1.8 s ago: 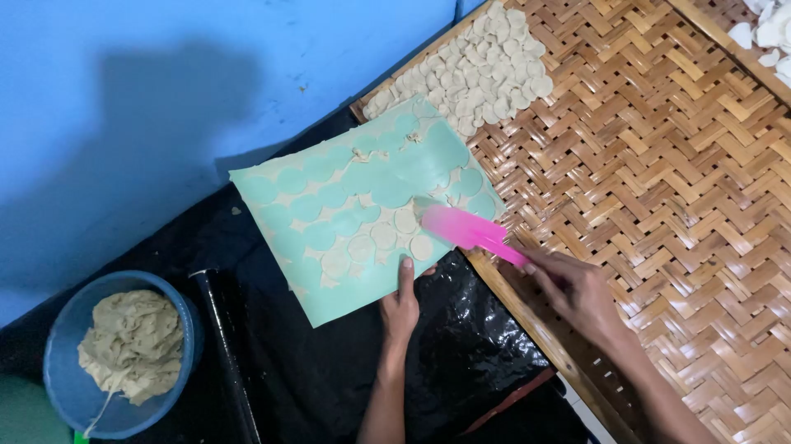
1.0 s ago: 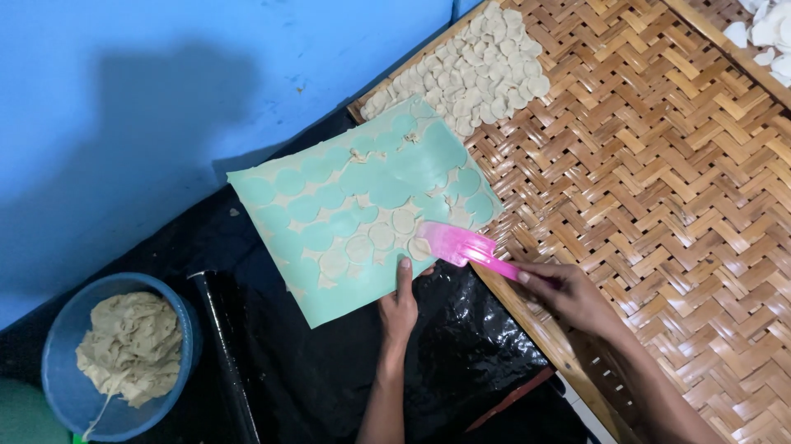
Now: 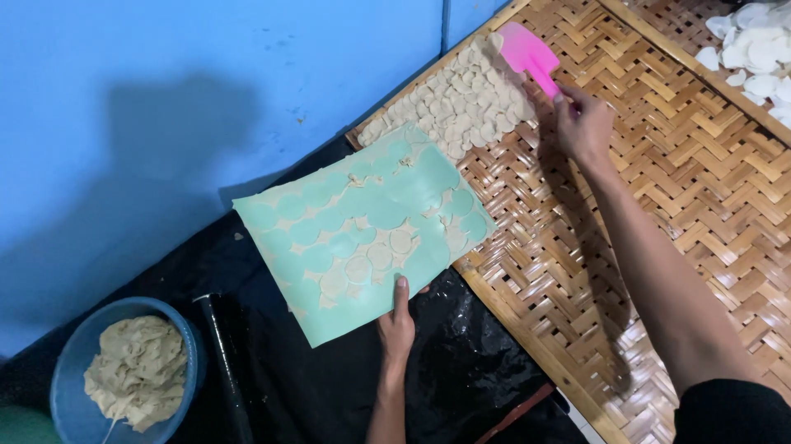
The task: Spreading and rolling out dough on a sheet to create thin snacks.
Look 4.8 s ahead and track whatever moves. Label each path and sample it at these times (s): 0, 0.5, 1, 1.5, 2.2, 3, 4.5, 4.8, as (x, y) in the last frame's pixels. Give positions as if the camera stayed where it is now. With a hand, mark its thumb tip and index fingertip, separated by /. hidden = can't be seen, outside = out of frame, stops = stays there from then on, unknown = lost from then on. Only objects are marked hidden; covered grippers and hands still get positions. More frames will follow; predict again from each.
pink spatula: (534, 59) (523, 48) (520, 77) (460, 241) (458, 253) (446, 233) (443, 231) (442, 238)
right hand: (559, 96)/(563, 86) (551, 80)/(549, 62) (545, 132)/(550, 104) (516, 282)/(507, 257) (522, 290)/(512, 271) (506, 263)/(494, 243) (495, 256)/(487, 244) (495, 260)/(483, 250)

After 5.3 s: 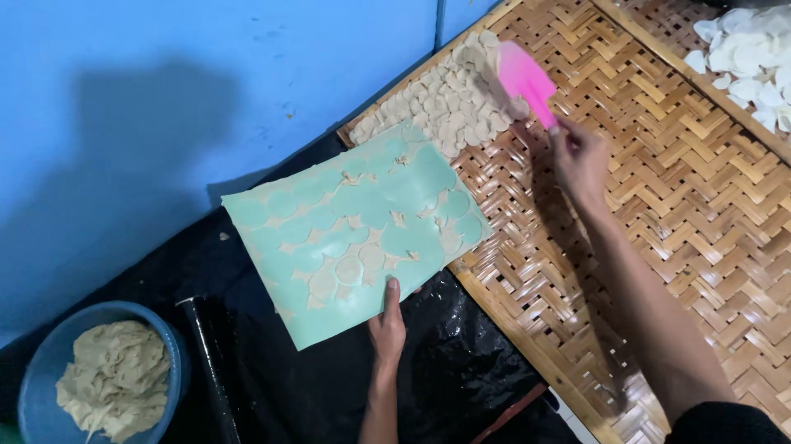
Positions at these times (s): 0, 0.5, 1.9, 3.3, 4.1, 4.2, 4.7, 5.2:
pink spatula: (530, 84) (524, 43) (421, 233) (439, 245) (424, 248) (427, 245) (536, 101) (533, 55)
round dough disc: (492, 59) (492, 29) hidden hidden hidden hidden hidden hidden
round dough disc: (371, 255) (371, 255) (371, 255) (371, 255) (373, 249) (376, 244) (501, 74) (497, 33)
right hand: (554, 129)/(558, 119) (544, 74)/(548, 67) (476, 262)/(463, 244) (497, 274)/(489, 260) (480, 273)/(469, 264) (484, 272)/(471, 261) (558, 151)/(559, 139) (551, 93)/(554, 83)

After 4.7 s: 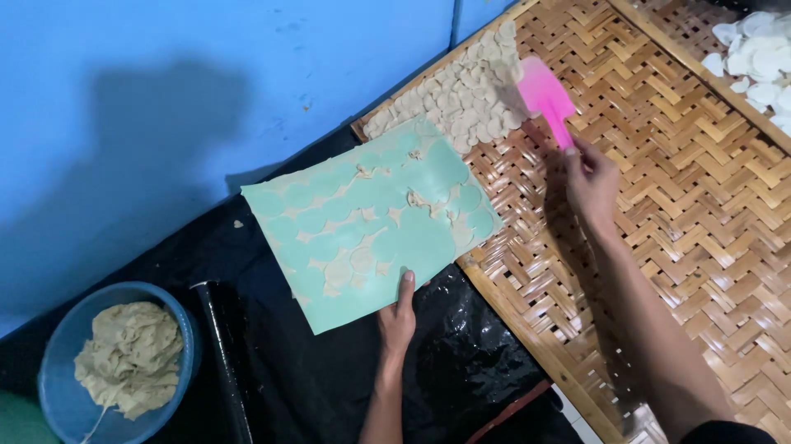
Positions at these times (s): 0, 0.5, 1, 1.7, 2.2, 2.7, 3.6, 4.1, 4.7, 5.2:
mint green plastic sheet: (371, 222) (369, 222) (371, 224) (376, 223) (377, 223) (369, 228) (372, 227) (375, 219) (378, 223) (386, 219)
pink spatula: (549, 100) (547, 54) (552, 64) (422, 250) (414, 253) (459, 186) (551, 73) (465, 146) (395, 259) (385, 252)
round dough disc: (514, 72) (511, 31) (510, 45) hidden hidden hidden hidden hidden hidden hidden
round dough disc: (361, 259) (361, 259) (361, 259) (361, 259) (364, 264) (412, 173) (515, 52) hidden hidden hidden
left hand: (409, 276)/(415, 270) (407, 275)/(408, 265) (416, 280)/(415, 270) (422, 284)/(424, 282) (421, 285)/(422, 278) (417, 286)/(415, 277) (418, 284)/(417, 274) (414, 282)/(412, 268) (364, 302)/(361, 287) (379, 297)/(368, 289)
right hand: (569, 150)/(571, 138) (564, 93)/(566, 82) (564, 124)/(571, 95) (483, 276)/(472, 257) (472, 270)/(462, 257) (510, 233)/(500, 222) (569, 115)/(573, 103) (511, 193)/(507, 173) (453, 278)/(440, 261) (440, 269)/(430, 251)

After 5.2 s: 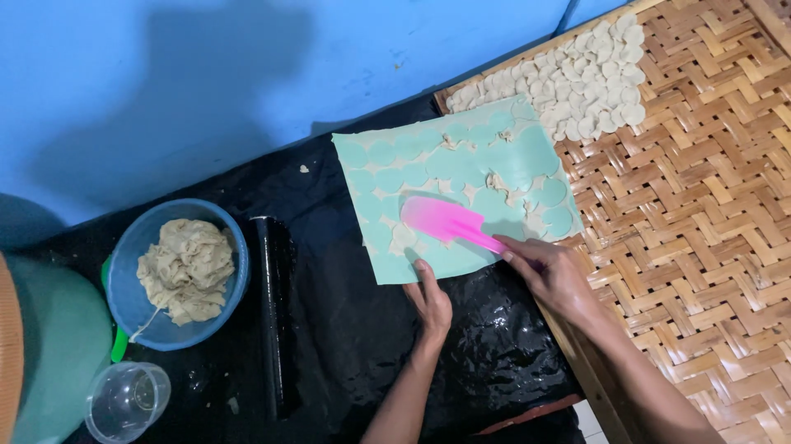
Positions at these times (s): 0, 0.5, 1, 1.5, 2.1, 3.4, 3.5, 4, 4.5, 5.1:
mint green plastic sheet: (454, 191) (457, 189) (459, 190) (459, 189) (459, 189) (433, 186) (426, 185) (431, 191) (429, 266) (431, 302)
pink spatula: (452, 224) (455, 221) (459, 208) (458, 226) (465, 229) (693, 90) (667, 100) (594, 218) (565, 270) (529, 313)
leftover dough scraps: hidden hidden hidden hidden hidden hidden hidden (494, 186) (482, 280) (415, 328)
left hand: (425, 266)/(415, 255) (425, 263)/(421, 252) (424, 263)/(417, 251) (430, 265)/(423, 254) (428, 262)/(425, 247) (405, 251)/(404, 234) (399, 250)/(405, 238) (388, 249)/(390, 226) (331, 304)/(343, 271) (355, 328)/(321, 306)
right hand: (506, 258)/(499, 237) (515, 256)/(508, 237) (516, 245)/(505, 224) (517, 259)/(508, 241) (524, 260)/(511, 252) (680, 147)/(703, 131) (672, 169)/(690, 144) (612, 290)/(621, 262) (597, 344)/(599, 316) (567, 381)/(568, 351)

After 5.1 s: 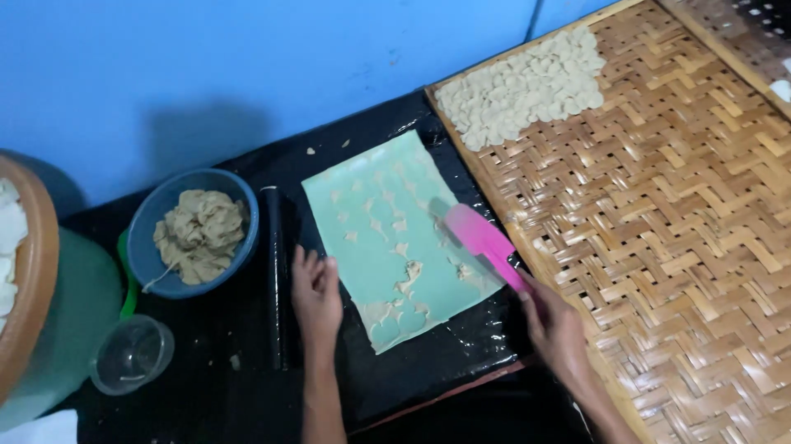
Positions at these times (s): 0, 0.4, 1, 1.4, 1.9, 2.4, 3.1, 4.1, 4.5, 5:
mint green plastic sheet: (400, 241) (389, 242) (375, 234) (368, 228) (371, 228) (375, 226) (365, 218) (365, 222) (369, 222) (373, 225)
pink spatula: (487, 243) (512, 248) (520, 306) (480, 265) (422, 180) (473, 215) (481, 283) (463, 306) (420, 315) (417, 257)
leftover dough scraps: (408, 274) (408, 274) (408, 274) (408, 274) (408, 274) (408, 274) (408, 274) (408, 274) (408, 274) (381, 264)
left hand: (331, 262)/(298, 248) (378, 358)/(366, 347) (343, 344)/(326, 327) (345, 342)/(324, 324) (346, 341)/(328, 323) (351, 343)/(329, 319) (348, 338)/(329, 319) (317, 328)/(319, 311) (297, 335)/(328, 314) (315, 339)/(339, 323)
right hand: (520, 297)/(521, 273) (549, 295)/(553, 274) (580, 352)/(581, 326) (517, 303)/(522, 284) (460, 222)/(461, 201) (519, 267)/(517, 238) (531, 348)/(523, 310) (560, 318)/(507, 290) (501, 315)/(449, 297) (478, 292)/(461, 269)

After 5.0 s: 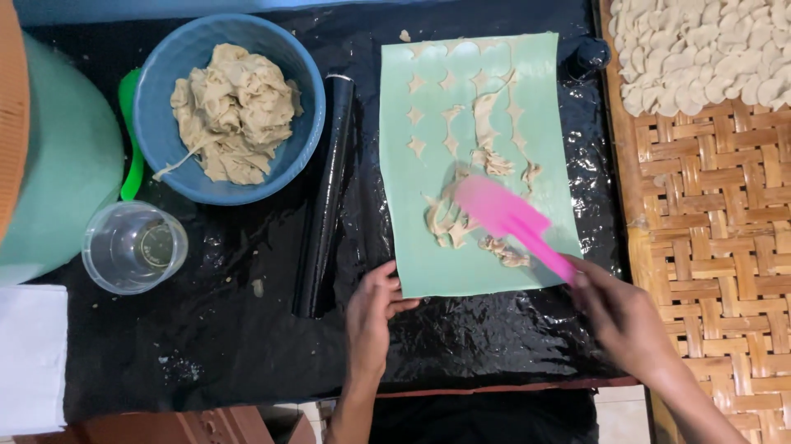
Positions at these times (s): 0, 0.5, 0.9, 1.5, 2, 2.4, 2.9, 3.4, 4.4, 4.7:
mint green plastic sheet: (477, 166) (474, 168) (471, 167) (474, 184) (476, 204) (472, 206) (474, 204) (483, 211) stops
pink spatula: (515, 222) (594, 292) (492, 246) (585, 221) (571, 181) (595, 110) (520, 130) (535, 102) (526, 204) (562, 194)
leftover dough scraps: (463, 212) (460, 207) (457, 203) (494, 190) (494, 190) (494, 190) (494, 190) (494, 190) (485, 206) (484, 206)
left hand: (376, 275)/(399, 263) (408, 285)/(404, 266) (409, 282)/(405, 264) (408, 258)/(390, 223) (404, 268)/(385, 230) (399, 271)/(382, 230) (402, 272)/(384, 234) (405, 270)/(389, 232) stops
right hand: (578, 289)/(567, 256) (710, 342)/(679, 306) (587, 301)/(543, 250) (633, 289)/(631, 273) (614, 234)/(626, 223) (620, 165)/(616, 169) (574, 159)/(582, 161) (585, 133)/(596, 141) (580, 245)/(585, 248) (604, 251)/(612, 262)

